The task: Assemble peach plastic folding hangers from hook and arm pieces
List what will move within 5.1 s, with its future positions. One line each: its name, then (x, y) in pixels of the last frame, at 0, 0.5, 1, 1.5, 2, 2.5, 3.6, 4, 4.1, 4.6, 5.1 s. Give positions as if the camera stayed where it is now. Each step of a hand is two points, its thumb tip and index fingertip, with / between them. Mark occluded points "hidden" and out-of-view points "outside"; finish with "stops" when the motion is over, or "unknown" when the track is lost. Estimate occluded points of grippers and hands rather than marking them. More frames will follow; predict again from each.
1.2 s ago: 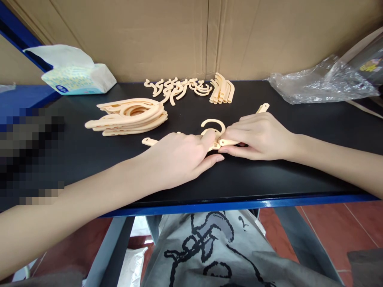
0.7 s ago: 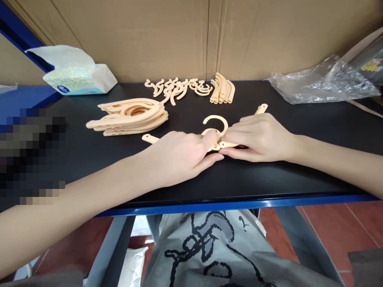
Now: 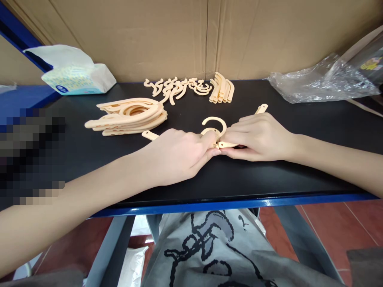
left hand: (218, 150)/(204, 147) (219, 149)/(208, 147) (214, 155)/(209, 143) (212, 156)/(206, 143) stops
right hand: (221, 150)/(230, 148) (220, 151)/(231, 148) (220, 151)/(224, 146) (220, 151)/(223, 146) (220, 150)/(223, 147) (221, 148)/(225, 148) (220, 149)/(216, 144) stops

